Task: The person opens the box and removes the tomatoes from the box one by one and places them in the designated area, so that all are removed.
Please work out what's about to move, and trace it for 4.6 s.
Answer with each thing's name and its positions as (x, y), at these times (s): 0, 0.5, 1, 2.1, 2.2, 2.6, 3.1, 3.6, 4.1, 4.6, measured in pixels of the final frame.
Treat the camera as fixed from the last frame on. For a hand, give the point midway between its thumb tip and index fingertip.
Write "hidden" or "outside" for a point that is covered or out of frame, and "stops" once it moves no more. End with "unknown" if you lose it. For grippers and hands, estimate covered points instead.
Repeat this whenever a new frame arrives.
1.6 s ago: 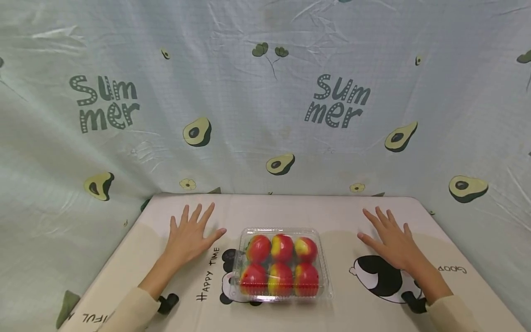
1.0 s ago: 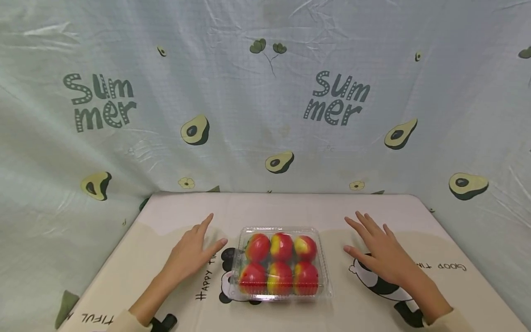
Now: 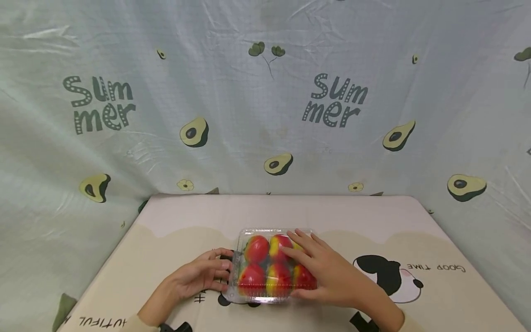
left hand: (228, 260) (229, 272) (230, 280) stops
right hand: (281, 270) (265, 283) (260, 286) stops

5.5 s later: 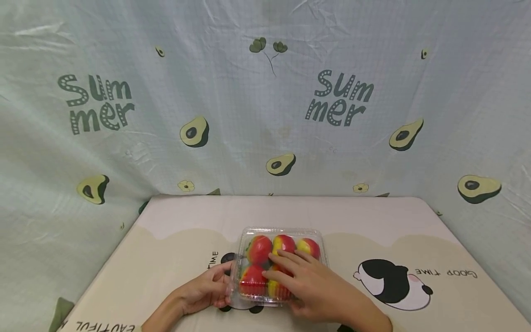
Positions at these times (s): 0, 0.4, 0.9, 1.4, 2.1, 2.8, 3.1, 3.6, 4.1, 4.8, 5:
left hand: (234, 280) (234, 280) (232, 282) (233, 266) stops
right hand: (271, 291) (282, 286) (286, 289) (288, 289) (288, 287) (281, 286) (283, 288) (287, 279) (290, 274) (293, 257) (297, 248)

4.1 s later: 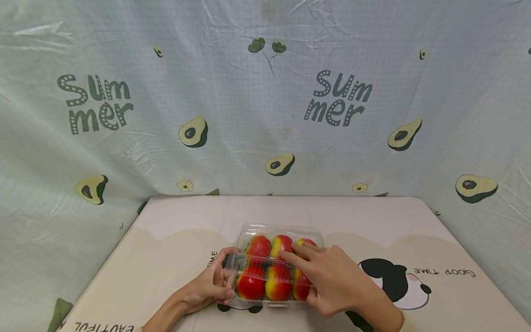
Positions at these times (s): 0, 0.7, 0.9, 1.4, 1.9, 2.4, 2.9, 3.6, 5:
clear plastic clamshell box: (280, 265) (279, 264) (279, 263) (279, 258) (280, 252) (280, 250) (281, 250) (282, 255) (282, 256)
right hand: (289, 274) (292, 256) (296, 248) (305, 212) (310, 186) (313, 178) (312, 184) (309, 201) (307, 213)

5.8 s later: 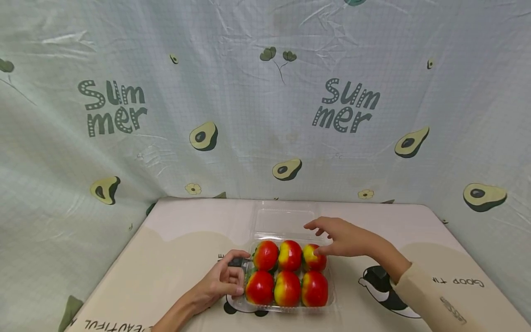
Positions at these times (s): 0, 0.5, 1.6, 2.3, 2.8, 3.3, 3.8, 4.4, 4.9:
red and yellow tomato: (314, 257) (314, 257) (315, 255) (315, 252) (316, 252) (316, 252) (316, 251) (321, 249) (324, 247)
right hand: (306, 241) (308, 258) (309, 259) (310, 258) (310, 259) (308, 258) (309, 258) (313, 255) (316, 252)

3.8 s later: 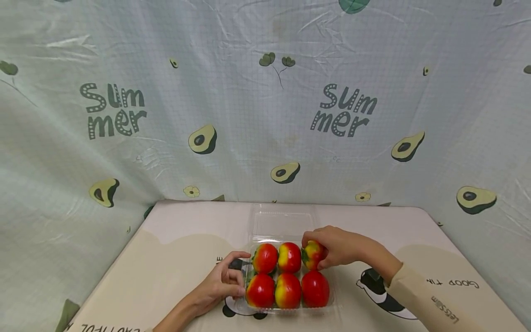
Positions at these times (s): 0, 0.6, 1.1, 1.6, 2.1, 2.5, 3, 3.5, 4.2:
red and yellow tomato: (314, 254) (318, 252) (322, 250) (327, 240) (334, 233) (338, 230) (342, 225) (341, 219) (342, 221)
right hand: (307, 260) (311, 258) (313, 255) (320, 244) (327, 236) (332, 232) (339, 226) (339, 218) (339, 218)

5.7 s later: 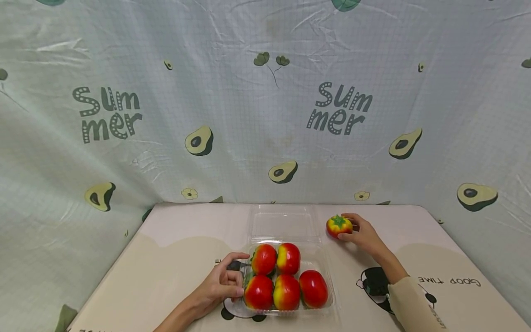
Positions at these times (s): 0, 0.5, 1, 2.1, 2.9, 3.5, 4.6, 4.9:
right hand: (336, 226) (338, 227) (340, 228) (339, 228) (341, 224) (342, 219) (326, 224) (324, 227)

